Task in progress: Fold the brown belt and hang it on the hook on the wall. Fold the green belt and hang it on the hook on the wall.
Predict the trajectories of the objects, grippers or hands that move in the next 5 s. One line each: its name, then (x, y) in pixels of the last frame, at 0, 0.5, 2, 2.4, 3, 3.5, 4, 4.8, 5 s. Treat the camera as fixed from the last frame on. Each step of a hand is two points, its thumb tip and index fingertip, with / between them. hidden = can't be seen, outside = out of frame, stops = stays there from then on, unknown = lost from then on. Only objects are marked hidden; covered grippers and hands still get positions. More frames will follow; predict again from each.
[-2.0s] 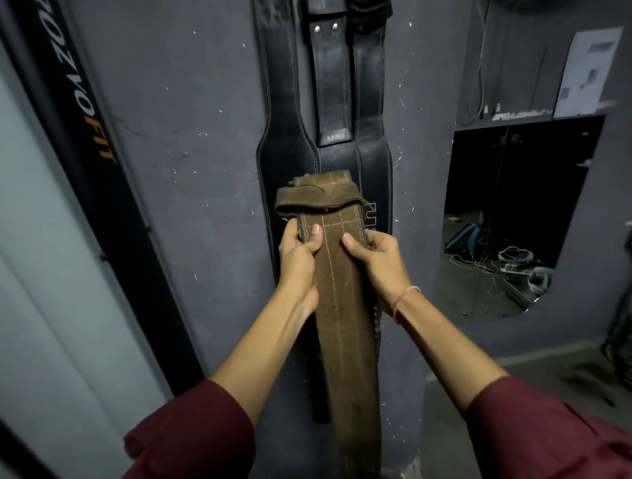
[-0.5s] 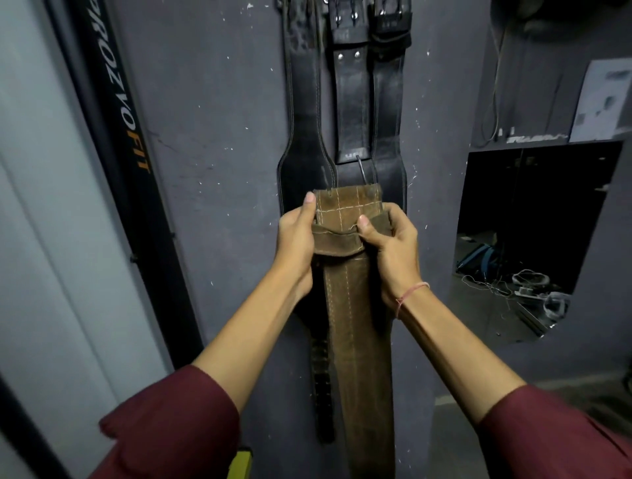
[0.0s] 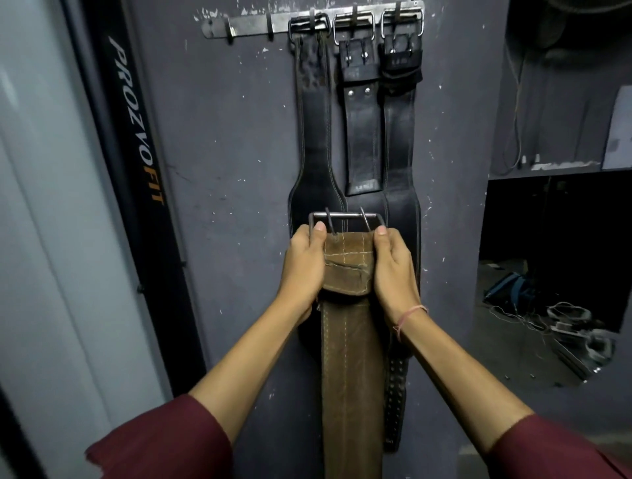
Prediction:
brown leather weightlifting belt: (353, 370) (329, 295) (292, 181) (298, 228) (293, 231) stops
left hand: (321, 215)/(328, 241) (278, 150)/(292, 175) (239, 55)/(250, 73) (285, 151)/(274, 133) (370, 399)/(372, 397) outside outside outside outside
right hand: (383, 227)/(367, 242) (347, 150)/(342, 164) (290, 49)/(297, 54) (316, 156)/(317, 149) (383, 390)/(384, 385) outside outside outside outside

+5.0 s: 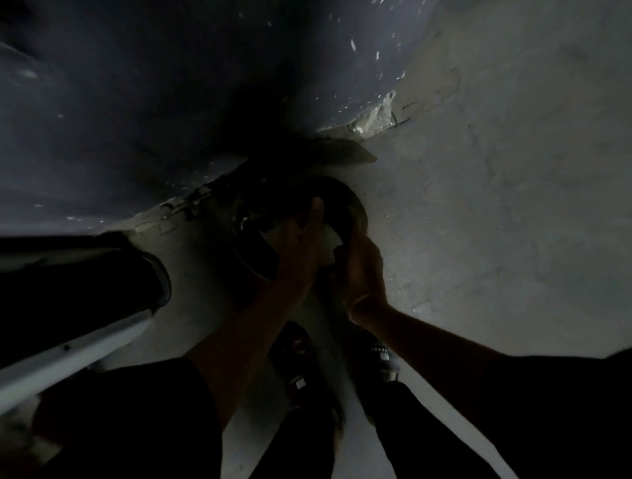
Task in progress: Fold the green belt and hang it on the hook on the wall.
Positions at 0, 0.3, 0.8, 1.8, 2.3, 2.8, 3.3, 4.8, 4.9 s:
olive green weightlifting belt: (301, 217) (344, 232) hidden hidden hidden hidden hidden hidden hidden
left hand: (321, 201)/(317, 198) (317, 240)/(310, 223) unknown
right hand: (348, 221)/(343, 209) (335, 302)/(340, 279) unknown

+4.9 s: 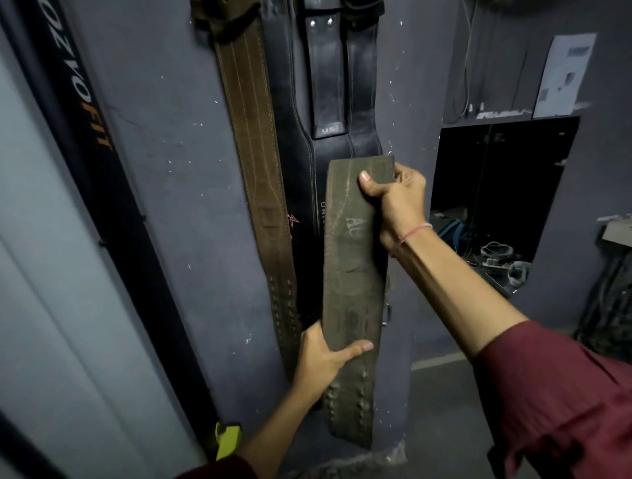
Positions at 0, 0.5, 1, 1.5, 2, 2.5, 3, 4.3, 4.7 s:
olive green weightlifting belt: (354, 262) (353, 278) (349, 279) (349, 294) (362, 303) (367, 323) (354, 306) (354, 306) (366, 313)
left hand: (368, 343)/(351, 319) (340, 186)/(343, 195) (332, 179)/(333, 177) (326, 196)/(348, 218) (350, 255)/(356, 212) (351, 235)/(342, 222) (349, 203)/(345, 200) (325, 171)/(332, 184) (327, 186)/(317, 197)
right hand: (356, 183)/(358, 173) (346, 209)/(349, 194) (341, 330)/(345, 308) (337, 223)/(340, 211) (357, 208)/(363, 203) (366, 241)/(364, 245) (349, 339)/(351, 325) (362, 202)/(361, 193) (364, 202)/(354, 204)

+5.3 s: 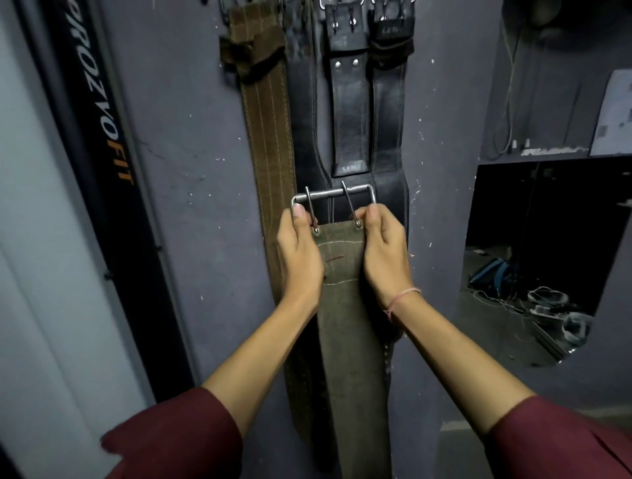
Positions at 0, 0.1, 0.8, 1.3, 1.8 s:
olive green weightlifting belt: (354, 360) (351, 339) (258, 179) (229, 133) (244, 134)
left hand: (295, 207)/(313, 222) (289, 188)/(312, 205) (190, 16)/(218, 49) outside outside/(190, 10)
right hand: (370, 204)/(352, 220) (374, 185)/(355, 201) (273, 30)/(258, 46) outside outside/(230, 3)

